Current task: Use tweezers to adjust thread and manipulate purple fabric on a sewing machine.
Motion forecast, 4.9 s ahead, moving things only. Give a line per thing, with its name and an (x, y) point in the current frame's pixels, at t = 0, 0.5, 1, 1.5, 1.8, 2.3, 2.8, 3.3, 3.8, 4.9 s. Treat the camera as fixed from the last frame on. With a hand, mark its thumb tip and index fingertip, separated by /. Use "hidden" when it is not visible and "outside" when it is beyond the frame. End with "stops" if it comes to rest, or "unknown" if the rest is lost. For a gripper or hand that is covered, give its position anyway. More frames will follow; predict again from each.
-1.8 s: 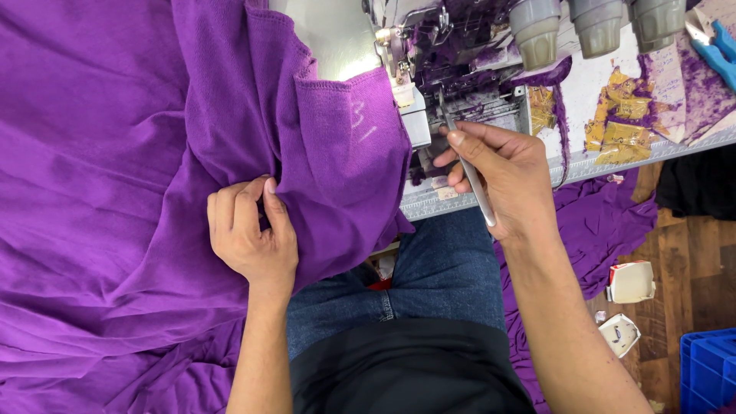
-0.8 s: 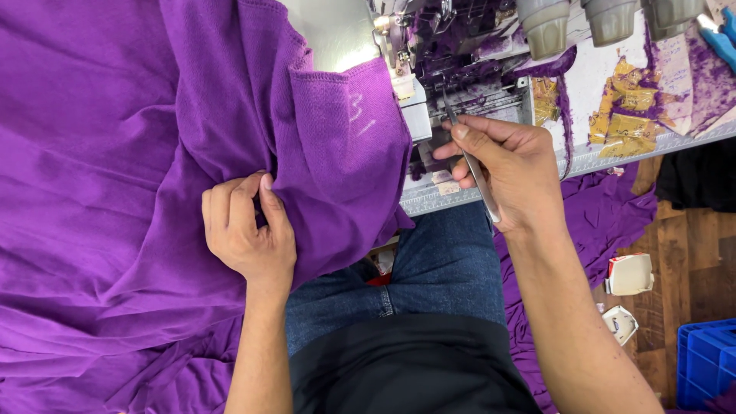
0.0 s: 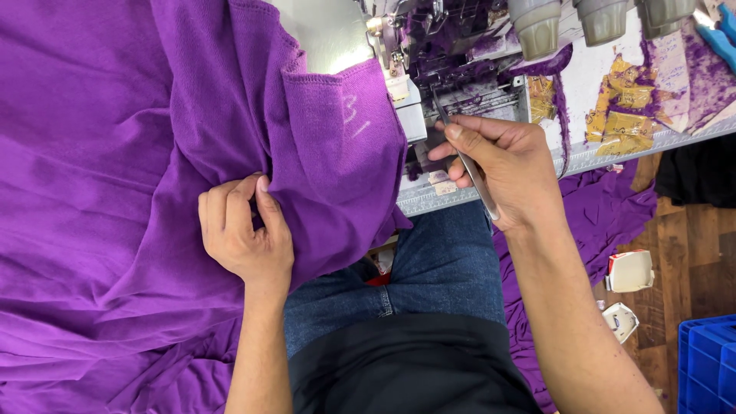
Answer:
metal tweezers: (467, 162) (469, 162) (467, 158) (462, 160) (471, 184) hidden hidden hidden hidden hidden
blue thread snips: (719, 40) (719, 40) (719, 40) (719, 40) (719, 40) (719, 40) (719, 40) (719, 40) (719, 40) (699, 16)
left hand: (262, 176)/(262, 178) (262, 175)/(262, 175) (263, 173)/(263, 174) (264, 173)/(263, 171) (264, 182)/(261, 183) (440, 183)/(432, 169) (408, 226)/(402, 211) (443, 222)/(445, 208) (468, 151)/(477, 148) (415, 340)/(413, 328)
right hand: (453, 127)/(444, 122) (454, 130)/(443, 128) (454, 124)/(443, 126) (447, 130)/(440, 121) (457, 165)/(448, 151) (475, 223)/(466, 200) (444, 99)/(441, 80) (489, 114)/(483, 105) (501, 165)/(483, 158) outside

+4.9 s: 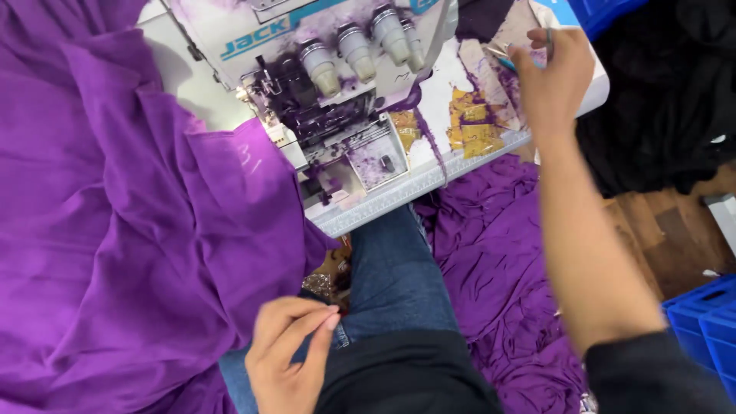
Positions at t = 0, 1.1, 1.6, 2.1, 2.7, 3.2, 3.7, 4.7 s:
blue thread snips: (513, 61) (349, 283) (339, 274) (333, 279) (512, 72) (497, 76) (474, 81) (474, 81)
left hand: (335, 316)/(332, 306) (305, 289)/(304, 279) (304, 280)/(302, 271) (324, 285)/(323, 272) (336, 298)/(332, 294) (336, 217)/(331, 217) (323, 219)/(319, 211) (329, 234)/(332, 227)
right hand: (519, 51)/(535, 45) (326, 263)/(328, 280) (320, 253)/(330, 277) (332, 286)/(340, 294) (536, 55)/(533, 44) outside unknown

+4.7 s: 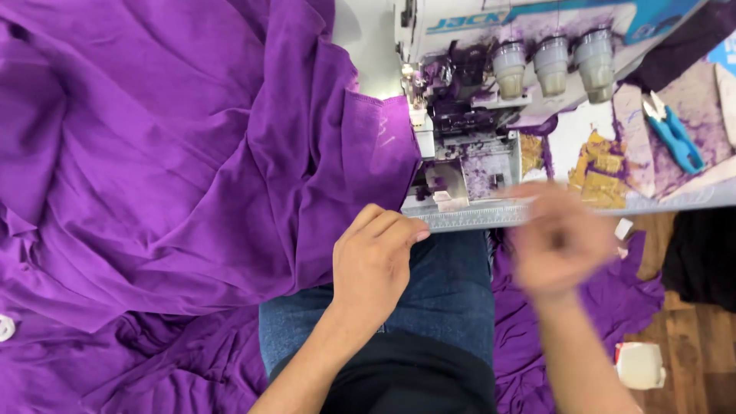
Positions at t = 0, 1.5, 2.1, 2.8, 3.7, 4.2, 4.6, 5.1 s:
metal tweezers: hidden (437, 273) (483, 317) (518, 271) (517, 281) (515, 269) (613, 272) (464, 205)
left hand: (414, 233)/(420, 227) (422, 211)/(431, 206) (422, 203)/(433, 202) (428, 212)/(440, 210) (421, 210)/(434, 206) (426, 217)/(437, 217) (428, 211)/(430, 203) (287, 204)/(272, 189)
right hand: (548, 202)/(557, 188) (437, 279)/(432, 274) (439, 291)/(440, 273) (469, 250)/(482, 231) (474, 265)/(483, 249) (466, 249)/(478, 234) (550, 236)/(562, 239) (443, 168)/(450, 165)

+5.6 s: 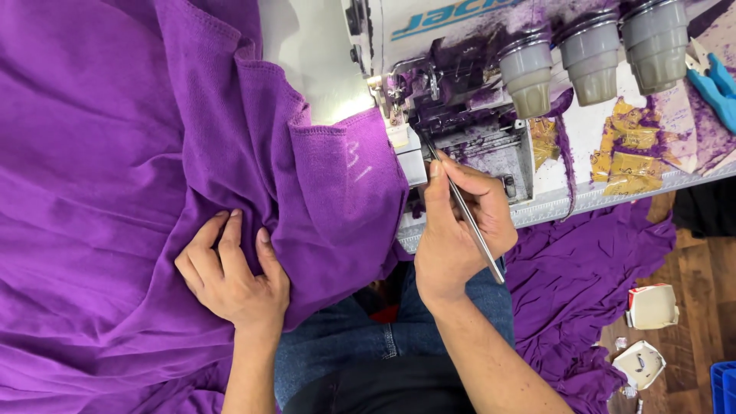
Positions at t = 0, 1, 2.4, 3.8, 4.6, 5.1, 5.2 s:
metal tweezers: (462, 207) (462, 198) (474, 195) (487, 215) (472, 182) stops
right hand: (436, 168)/(445, 167) (432, 162)/(442, 154) (435, 156)/(447, 148) (449, 178)/(462, 171) (432, 141)/(443, 141) stops

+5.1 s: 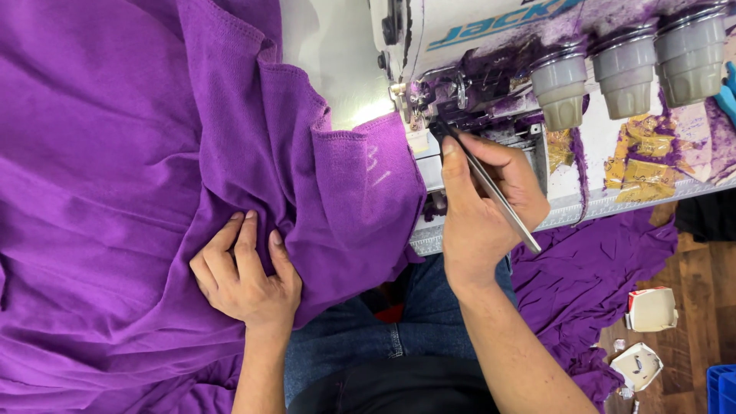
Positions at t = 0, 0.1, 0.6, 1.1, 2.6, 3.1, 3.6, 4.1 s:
metal tweezers: (490, 189) (490, 192) (491, 190) (493, 193) (489, 190) (567, 311) (585, 335) (473, 199)
left hand: (271, 225)/(250, 215) (271, 225)/(251, 215) (271, 225)/(251, 215) (272, 226)/(252, 215) (270, 226)/(250, 215) (279, 231)/(268, 220) (278, 241)/(282, 230) (203, 212)/(177, 194)
right hand: (451, 144)/(464, 146) (450, 146)/(464, 144) (451, 147)/(463, 145) (451, 150)/(461, 150) (449, 148)/(462, 144) (509, 269)/(531, 271) (496, 284)/(518, 285) (436, 160)/(451, 154)

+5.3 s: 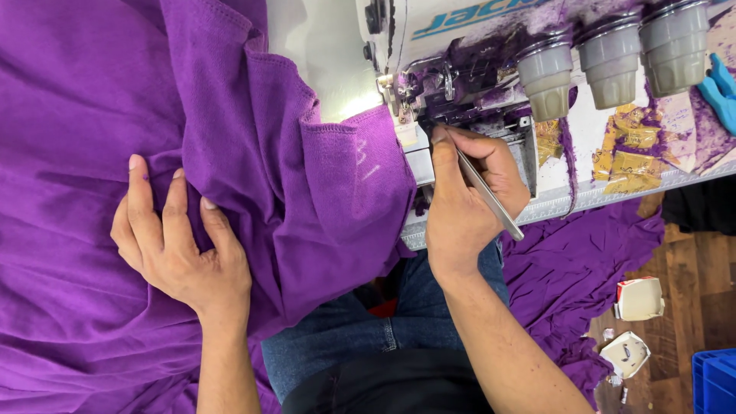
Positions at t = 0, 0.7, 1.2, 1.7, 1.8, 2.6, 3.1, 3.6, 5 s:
metal tweezers: (477, 182) (475, 183) (479, 178) (546, 231) (566, 294) hidden hidden hidden (584, 324)
left hand: (205, 206)/(183, 182) (206, 202)/(186, 182) (207, 202)/(187, 181) (207, 199)/(186, 183) (217, 216)/(206, 207) (478, 309)/(493, 306) (472, 335)/(484, 336) (437, 343)/(462, 355) (477, 259)/(484, 253)
right hand: (442, 138)/(450, 141) (440, 138)/(450, 139) (438, 134)/(454, 128) (493, 187)/(502, 193) (506, 246)/(511, 257) outside outside (665, 199)/(673, 176) (581, 314)/(562, 311)

